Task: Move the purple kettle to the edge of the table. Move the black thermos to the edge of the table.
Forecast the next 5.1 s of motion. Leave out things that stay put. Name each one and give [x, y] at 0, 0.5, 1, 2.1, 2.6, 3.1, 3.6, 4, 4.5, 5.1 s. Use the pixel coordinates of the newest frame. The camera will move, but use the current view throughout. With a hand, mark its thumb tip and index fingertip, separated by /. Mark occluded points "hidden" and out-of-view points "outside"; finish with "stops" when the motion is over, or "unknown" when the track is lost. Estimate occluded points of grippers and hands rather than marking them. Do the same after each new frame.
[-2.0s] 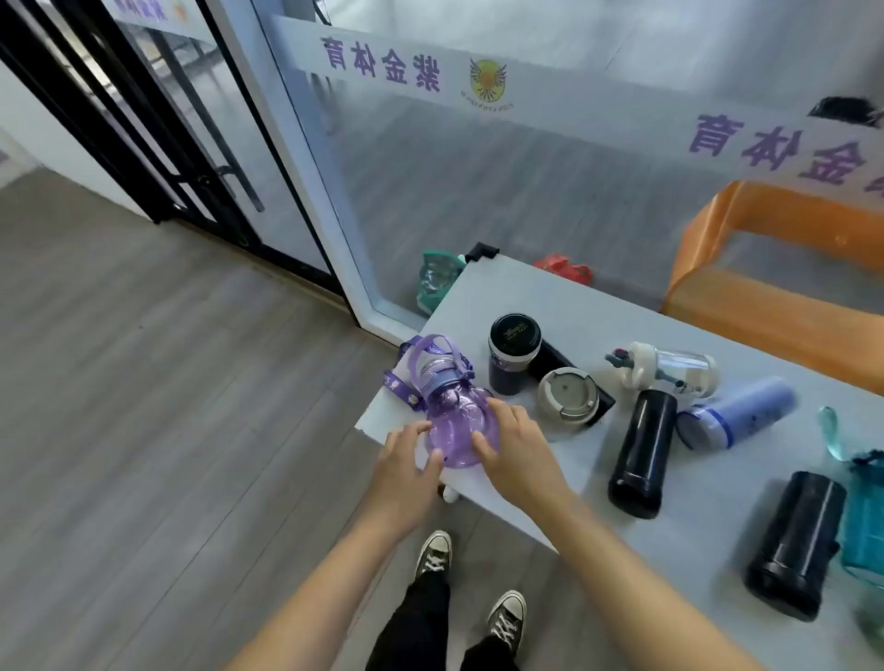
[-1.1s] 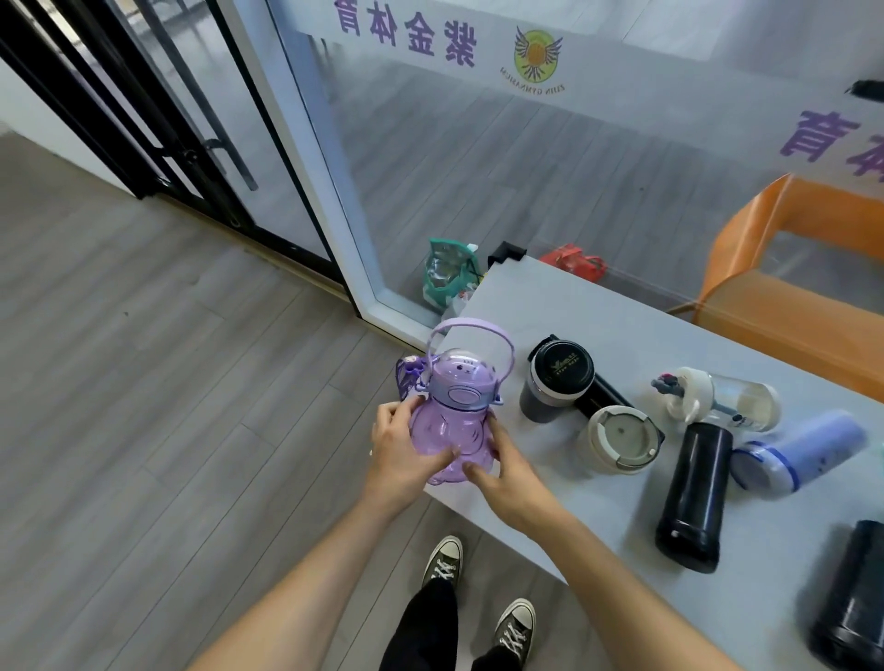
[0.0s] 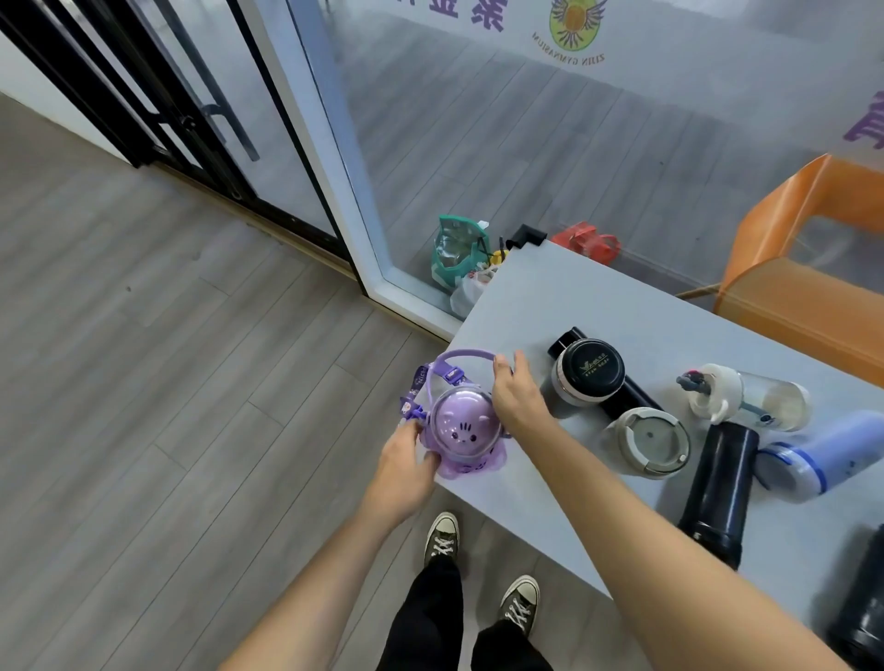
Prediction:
purple bottle with cat-face lid: [463, 426] [456, 395] [530, 226] [565, 247] stops
short black thermos with silver band: [584, 376] [584, 376] [584, 376] [584, 376] [584, 376] [584, 376] [579, 370] [629, 297] [687, 276] [680, 275]
left hand: [436, 452]/[433, 435] [435, 361]/[441, 362] [518, 185]/[523, 183] [567, 203]/[575, 213] [555, 216]/[554, 207] [556, 306]/[572, 298] [568, 350]/[582, 349] [628, 268]/[631, 260] [681, 255]/[686, 251] [679, 251]/[677, 249]
right hand: [503, 358]/[518, 353] [465, 365]/[493, 346] [544, 193]/[583, 179] [581, 214]/[604, 215] [594, 210]/[609, 218] [634, 322]/[629, 322] [601, 351]/[593, 366] [659, 269]/[663, 273] [723, 258]/[717, 253] [710, 260]/[709, 257]

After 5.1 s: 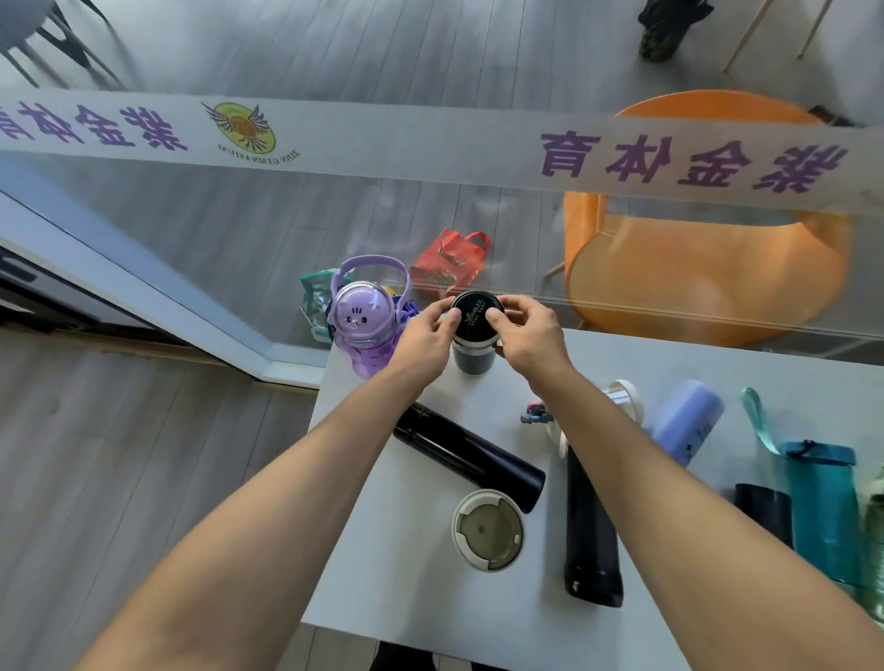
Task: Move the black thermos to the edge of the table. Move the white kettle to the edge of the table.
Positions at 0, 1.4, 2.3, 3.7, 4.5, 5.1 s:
tall slim black thermos: [470, 455] [453, 428] [578, 342] [567, 338] stops
clear bottle with white lid: [615, 404] [615, 404] [615, 404] [578, 415] [657, 367] [649, 366]
clear cup with grey-beige lid: [489, 528] [489, 528] [489, 528] [515, 494] [540, 477] [545, 473]
left hand: [458, 313]/[463, 305] [403, 408]/[416, 381] [486, 420]/[497, 403] [539, 529]/[533, 460] [563, 509]/[554, 441] [571, 506]/[552, 431]
right hand: [490, 312]/[490, 307] [432, 432]/[457, 379] [563, 361]/[596, 311] [587, 437]/[568, 390] [640, 399]/[668, 346] [653, 421]/[691, 375]

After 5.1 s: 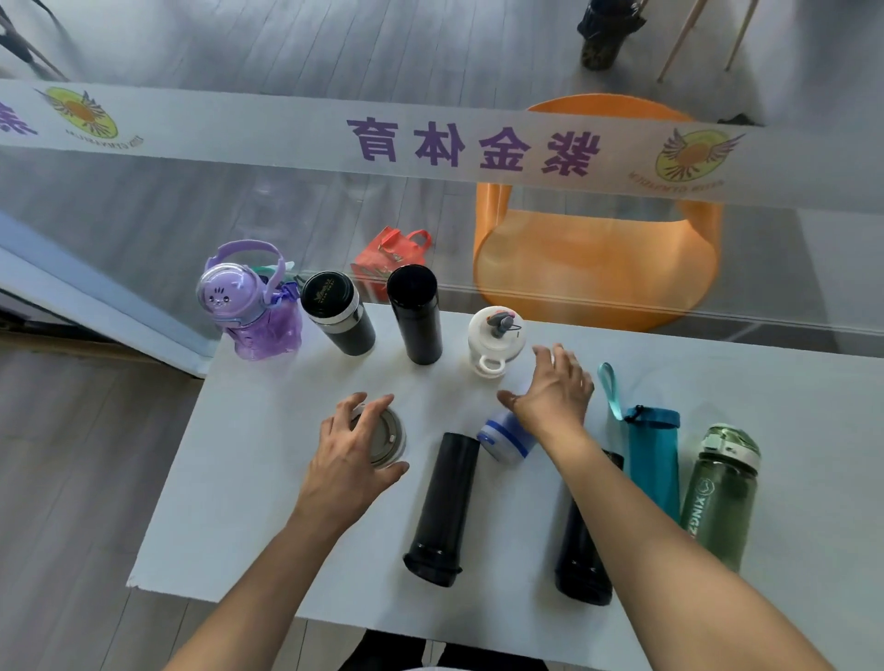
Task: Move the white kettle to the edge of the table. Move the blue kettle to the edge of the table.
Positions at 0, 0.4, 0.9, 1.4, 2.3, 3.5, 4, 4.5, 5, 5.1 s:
clear cup with grey-beige lid: [378, 434] [380, 434] [388, 424] [567, 408] [595, 348] [592, 346] [592, 346] [592, 346] [609, 340] [618, 340]
teal blue bottle with strap: [653, 457] [653, 457] [653, 457] [653, 457] [653, 457] [653, 457] [656, 471] [705, 349] [712, 352] [713, 353]
lavender-blue bottle with white lid: [517, 429] [523, 462] [530, 493] stops
left hand: [404, 465]/[388, 396] [400, 466]/[387, 395] [412, 462]/[391, 383] [592, 460]/[574, 364] [515, 359]/[502, 306] [563, 431]/[562, 384] [606, 449]/[601, 414] [632, 379]/[630, 325] [642, 364]/[635, 315] [649, 364]/[644, 313]
right hand: [503, 391]/[540, 349] [507, 460]/[535, 405] [486, 466]/[520, 409] [547, 451]/[583, 379] [578, 373]/[608, 325] [667, 446]/[691, 414] [635, 424]/[662, 403] [691, 364]/[724, 313] [702, 378]/[731, 321] [704, 380]/[732, 323]

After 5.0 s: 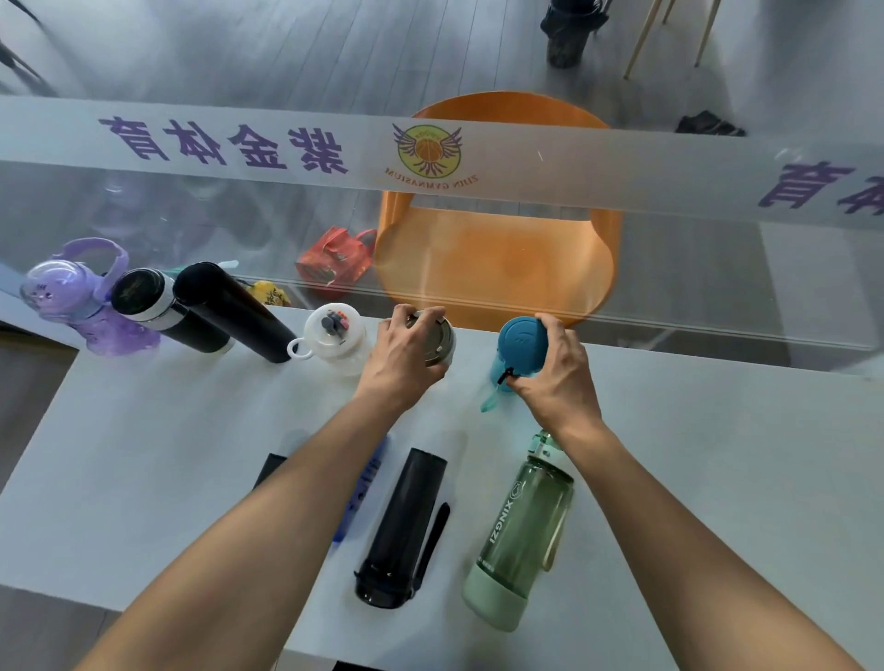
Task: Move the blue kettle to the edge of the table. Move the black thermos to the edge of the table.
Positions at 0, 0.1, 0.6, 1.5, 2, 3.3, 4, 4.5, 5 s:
black thermos with wrist strap: [402, 528] [402, 528] [402, 528] [415, 507] [501, 495] [628, 369] stops
left hand: [445, 364]/[442, 315] [453, 365]/[452, 313] [453, 369]/[449, 307] [424, 570]/[397, 491] [475, 488]/[487, 473] [614, 370]/[620, 354] [437, 474]/[450, 458] [294, 546]/[325, 487] [339, 562]/[349, 500]
right hand: [505, 379]/[538, 321] [507, 381]/[538, 323] [511, 384]/[554, 308] [447, 549]/[453, 495] [519, 519]/[516, 476] [674, 352]/[658, 365] [540, 427]/[551, 389] [353, 555]/[370, 503] [357, 581]/[383, 520]

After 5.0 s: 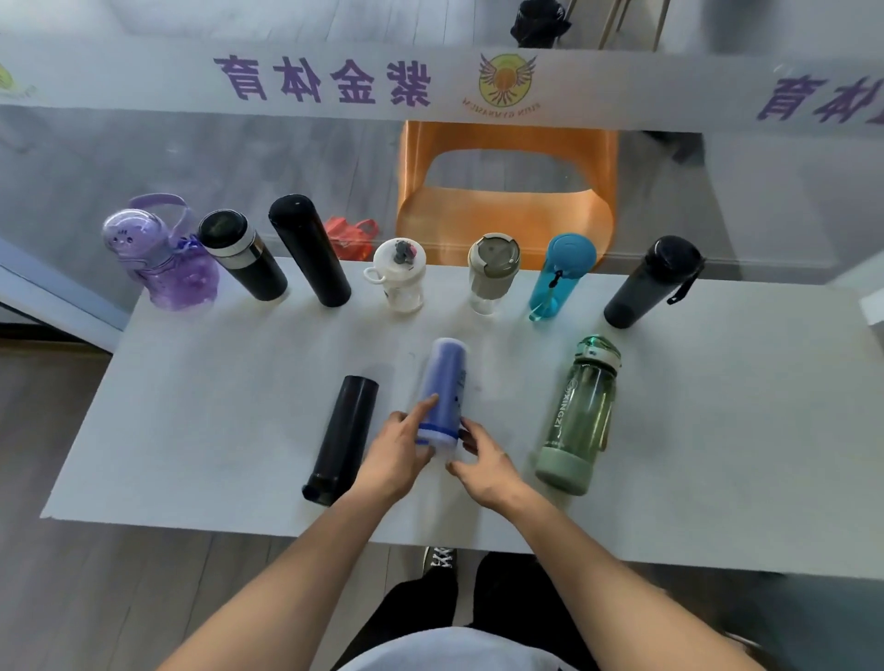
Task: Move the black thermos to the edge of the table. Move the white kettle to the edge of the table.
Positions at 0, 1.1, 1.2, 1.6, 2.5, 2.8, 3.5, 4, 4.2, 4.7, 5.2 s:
lavender-blue bottle with white lid: [442, 393] [687, 343] [711, 344] [719, 306] [728, 285] [721, 293] stops
black thermos with wide lid: [341, 439] [341, 439] [341, 439] [341, 439] [341, 439] [341, 439] [341, 439] [347, 426] [362, 411] [465, 367] [681, 358]
left hand: [433, 447]/[436, 395] [700, 360]/[704, 333] [728, 369]/[732, 332] [751, 336]/[745, 292] [731, 327]/[731, 299] [598, 374]/[598, 347] [316, 508]/[309, 448] [339, 490]/[323, 462] [347, 458]/[338, 434] [443, 389]/[449, 346] [660, 378]/[681, 330]
right hand: [448, 465]/[459, 420] [756, 343]/[757, 337] [781, 343]/[775, 334] [792, 293]/[782, 292] [788, 288]/[792, 263] [652, 340]/[645, 307] [383, 478]/[373, 439] [363, 492]/[365, 446] [381, 446]/[380, 417] [501, 372]/[498, 360] [746, 362]/[730, 358]

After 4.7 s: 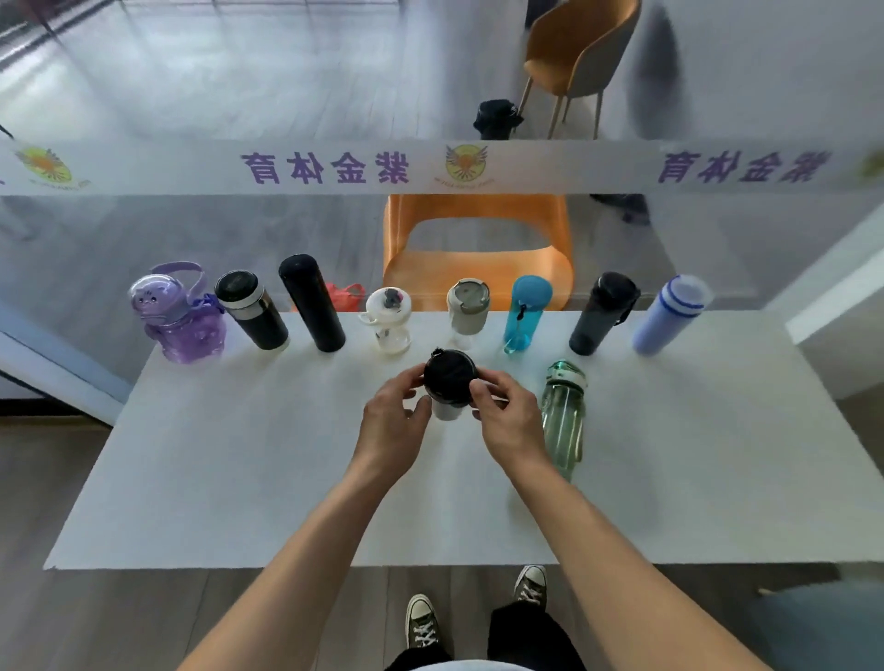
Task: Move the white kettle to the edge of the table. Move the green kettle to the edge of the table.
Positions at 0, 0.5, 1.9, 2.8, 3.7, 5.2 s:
black thermos with wide lid: [449, 382] [622, 363] [749, 312] stops
green translucent bottle: [562, 419] [562, 419] [562, 419] [560, 420] [592, 408] [806, 313]
left hand: [431, 396]/[434, 360] [606, 376]/[617, 337] [755, 323]/[752, 286] [580, 435]/[575, 410] [601, 442]/[584, 410] [828, 329]/[835, 289]
right hand: [478, 378]/[475, 371] [669, 356]/[659, 357] [793, 293]/[787, 297] [668, 407]/[666, 397] [597, 423]/[619, 394] [818, 326]/[838, 306]

